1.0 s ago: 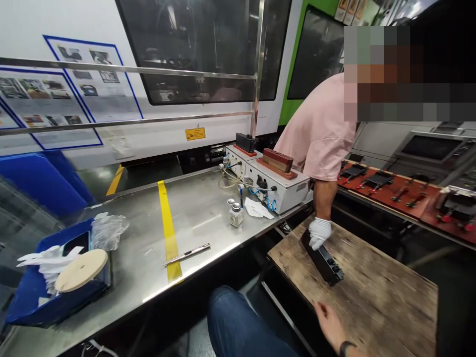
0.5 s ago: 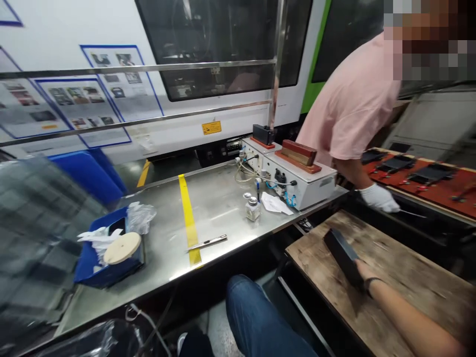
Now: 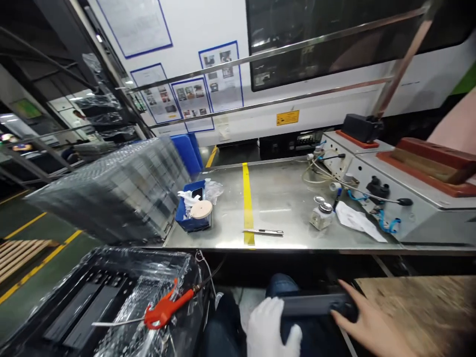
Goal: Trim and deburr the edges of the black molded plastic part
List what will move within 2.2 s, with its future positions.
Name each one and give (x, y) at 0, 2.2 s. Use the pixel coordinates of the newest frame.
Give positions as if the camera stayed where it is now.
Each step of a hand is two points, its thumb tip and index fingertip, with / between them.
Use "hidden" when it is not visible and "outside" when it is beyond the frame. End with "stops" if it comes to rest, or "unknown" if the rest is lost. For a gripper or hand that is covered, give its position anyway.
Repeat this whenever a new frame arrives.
black molded plastic part: (316, 306) outside
metal utility knife: (263, 232) outside
left hand: (285, 327)/(275, 303) outside/(194, 344)

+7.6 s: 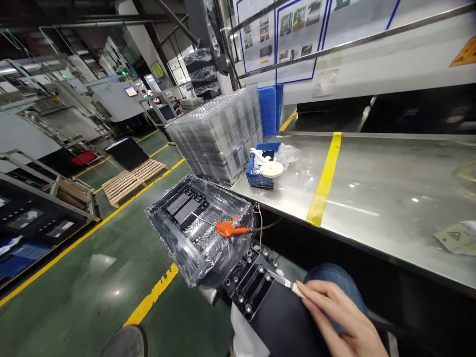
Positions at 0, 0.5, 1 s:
right hand: (312, 306)/(299, 286) (317, 301)/(303, 284) (321, 297)/(306, 279)

